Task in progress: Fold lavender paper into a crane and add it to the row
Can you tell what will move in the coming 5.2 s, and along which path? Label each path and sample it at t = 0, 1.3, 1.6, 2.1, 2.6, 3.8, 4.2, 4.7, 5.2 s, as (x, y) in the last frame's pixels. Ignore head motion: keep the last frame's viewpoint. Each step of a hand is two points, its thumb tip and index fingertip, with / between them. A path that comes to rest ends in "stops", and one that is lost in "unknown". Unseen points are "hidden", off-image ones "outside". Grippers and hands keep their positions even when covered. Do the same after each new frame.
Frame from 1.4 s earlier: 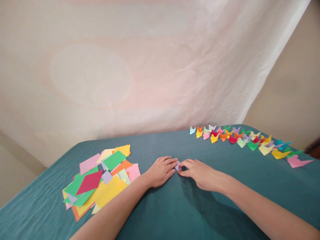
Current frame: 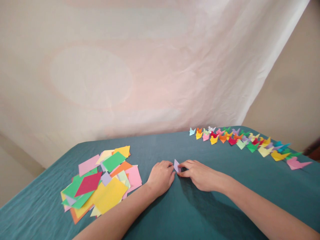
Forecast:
left hand: (175, 173)/(176, 171) (177, 174)/(180, 166) (179, 175)/(182, 166) (180, 177)/(182, 167) (181, 177)/(181, 166) (183, 186)/(183, 172) stops
right hand: (190, 178)/(176, 176) (193, 180)/(179, 174) (191, 179)/(179, 175) (192, 179)/(181, 176) (191, 168)/(181, 170) (182, 169)/(177, 167) (182, 167)/(176, 166) (181, 166)/(175, 164) (181, 165)/(175, 163)

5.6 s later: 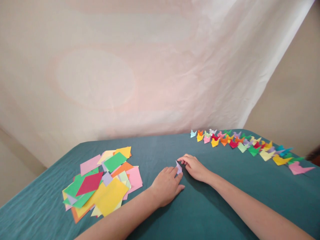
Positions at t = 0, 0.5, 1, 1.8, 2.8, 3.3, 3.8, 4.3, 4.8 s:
left hand: (185, 188)/(184, 175) (184, 183)/(182, 169) (179, 177)/(179, 168) (178, 176)/(180, 169) (172, 172)/(178, 167) (171, 171)/(178, 167) (174, 172)/(183, 169) (178, 175)/(185, 170) (181, 177)/(185, 170)
right hand: (189, 165)/(178, 162) (182, 167)/(179, 165) (183, 171)/(180, 172) (185, 178)/(180, 175) (203, 181)/(179, 174) (202, 181)/(181, 177) (201, 181)/(181, 176) (199, 180)/(182, 176) (197, 176)/(182, 174)

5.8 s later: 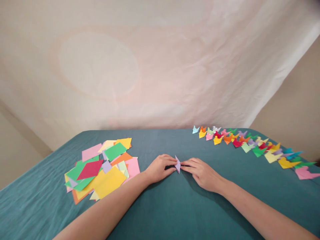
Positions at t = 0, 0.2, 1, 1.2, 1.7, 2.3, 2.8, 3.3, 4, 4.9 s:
left hand: (177, 170)/(182, 165) (177, 169)/(181, 163) (175, 162)/(179, 161) (174, 163)/(178, 158) (174, 163)/(177, 160) (175, 174)/(179, 165) (175, 176)/(178, 166) stops
right hand: (193, 172)/(179, 169) (194, 171)/(179, 168) (190, 169)/(177, 164) (190, 168)/(177, 163) (186, 167)/(175, 161) (184, 169)/(175, 162) (183, 170)/(175, 163) (182, 172)/(177, 167) stops

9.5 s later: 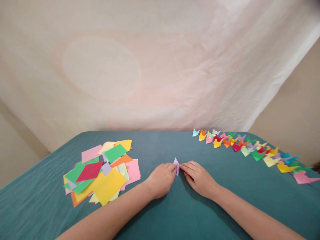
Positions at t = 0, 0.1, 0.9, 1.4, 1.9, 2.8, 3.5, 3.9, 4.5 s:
left hand: (173, 178)/(179, 171) (173, 178)/(179, 172) (173, 174)/(178, 171) (173, 176)/(177, 172) (167, 176)/(177, 172) (168, 173)/(176, 167) stops
right hand: (186, 173)/(177, 168) (186, 173)/(177, 168) (184, 174)/(177, 167) (183, 174)/(176, 166) (180, 176)/(175, 167) (180, 177)/(174, 168) (179, 182)/(174, 172) (179, 184)/(174, 175) (179, 172)/(175, 173)

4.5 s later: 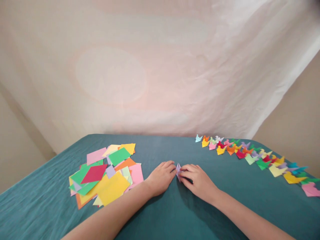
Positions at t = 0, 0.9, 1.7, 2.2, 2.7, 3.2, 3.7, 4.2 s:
left hand: (173, 177)/(179, 172) (173, 177)/(179, 175) (175, 171)/(177, 164) (178, 170)/(177, 163) (179, 167)/(178, 167) (180, 164)/(179, 166) (181, 167)/(181, 170) (182, 167)/(181, 170)
right hand: (182, 178)/(179, 179) (179, 175)/(180, 166) (180, 172)/(182, 170) (181, 171)/(184, 174) (181, 167)/(184, 171) (182, 165)/(181, 166) (182, 166)/(182, 167) (183, 165)/(183, 168)

